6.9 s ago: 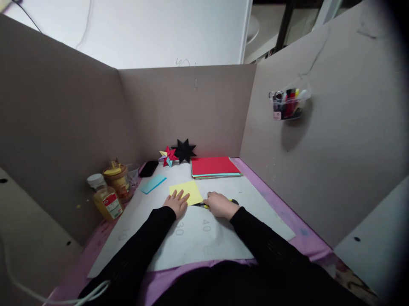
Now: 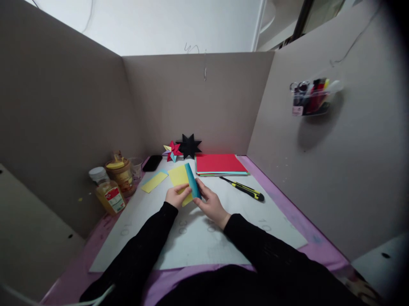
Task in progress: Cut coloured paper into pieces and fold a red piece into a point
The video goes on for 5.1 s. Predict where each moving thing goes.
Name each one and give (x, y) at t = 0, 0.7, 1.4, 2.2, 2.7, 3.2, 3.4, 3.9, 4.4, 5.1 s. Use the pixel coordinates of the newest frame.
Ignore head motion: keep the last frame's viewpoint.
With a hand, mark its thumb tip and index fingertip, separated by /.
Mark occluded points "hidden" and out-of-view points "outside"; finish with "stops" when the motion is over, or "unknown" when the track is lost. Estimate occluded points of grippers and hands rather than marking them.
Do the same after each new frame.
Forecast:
left hand: (191, 188)/(190, 185) (193, 190)/(190, 184) (189, 187)/(189, 183) (174, 194)/(175, 182) (175, 195)/(178, 184) stops
right hand: (195, 199)/(197, 179) (202, 190)/(201, 177) (202, 190)/(200, 178) (200, 171)/(201, 164) (205, 171)/(205, 170) (206, 170)/(206, 170) (206, 171)/(206, 170) (205, 171)/(207, 171) (200, 171)/(203, 172) (196, 172)/(197, 169)

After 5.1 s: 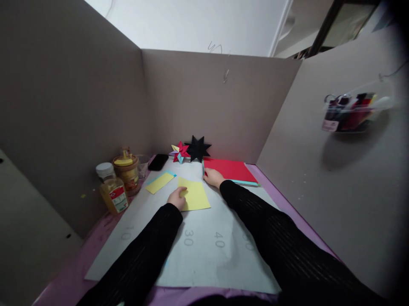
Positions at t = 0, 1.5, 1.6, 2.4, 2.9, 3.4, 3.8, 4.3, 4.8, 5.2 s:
right hand: (204, 176)/(205, 173) (213, 183)/(212, 175) (213, 183)/(212, 175) (213, 184)/(210, 175) (213, 183)/(209, 175) (212, 181)/(211, 173) (213, 182)/(211, 174) (216, 177)/(213, 173) (215, 180)/(215, 174) (213, 183)/(218, 169)

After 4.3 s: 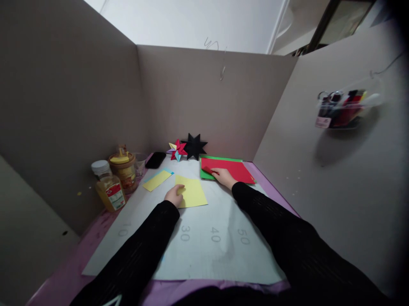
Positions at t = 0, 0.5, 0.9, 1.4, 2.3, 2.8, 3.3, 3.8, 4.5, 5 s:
stack of yellow and blue paper squares: (192, 192) (192, 192) (192, 192) (192, 192) hidden hidden (198, 198) (193, 188) (185, 172) (185, 172)
red paper sheet: (227, 171) (227, 170) (227, 170) (228, 170) (189, 191) (180, 166) (187, 173) (186, 173) (199, 201) (200, 207)
left hand: (179, 196)/(183, 187) (179, 197)/(184, 188) (180, 197)/(185, 189) (181, 196)/(186, 189) (171, 185)/(168, 186) (161, 178)/(163, 175) (167, 177)/(167, 174) (172, 182)/(170, 179) unknown
right hand: (213, 174)/(210, 171) (212, 178)/(212, 171) (209, 181)/(216, 167) (214, 172)/(214, 169) (216, 174)/(215, 171) (211, 175)/(211, 172) (199, 181)/(199, 178) (206, 171)/(202, 167) (217, 187)/(215, 184) (223, 188)/(219, 183)

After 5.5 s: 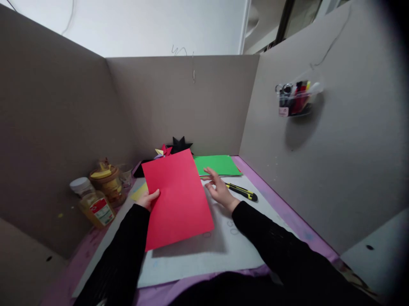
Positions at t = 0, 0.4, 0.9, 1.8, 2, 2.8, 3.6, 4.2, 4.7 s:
red paper sheet: (178, 199) (174, 202) (181, 194) (190, 188) stops
right hand: (207, 184)/(206, 169) (198, 207)/(191, 204) (201, 187)/(199, 187) (208, 182)/(209, 180) (211, 179)/(212, 180) stops

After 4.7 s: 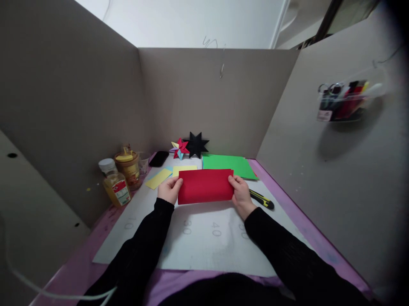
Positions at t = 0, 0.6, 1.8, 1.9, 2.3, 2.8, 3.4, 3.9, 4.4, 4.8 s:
red paper sheet: (206, 186) (204, 184) (205, 186) (205, 186) (205, 186) (205, 187) (206, 187) (203, 192) (197, 203) (203, 186)
left hand: (183, 180)/(182, 177) (181, 178)/(180, 175) (182, 179)/(180, 177) (182, 179)/(180, 177) (182, 179)/(180, 178) (183, 180)/(182, 179) (184, 181)/(182, 179) (182, 184)/(177, 187) (177, 197)/(172, 198) (181, 182)/(179, 181)
right hand: (229, 177)/(231, 181) (231, 176)/(234, 180) (230, 177)/(235, 177) (230, 177)/(235, 177) (230, 177)/(235, 177) (230, 177)/(235, 177) (230, 177)/(234, 177) (225, 181)/(229, 180) (216, 191)/(218, 185) (228, 178)/(228, 177)

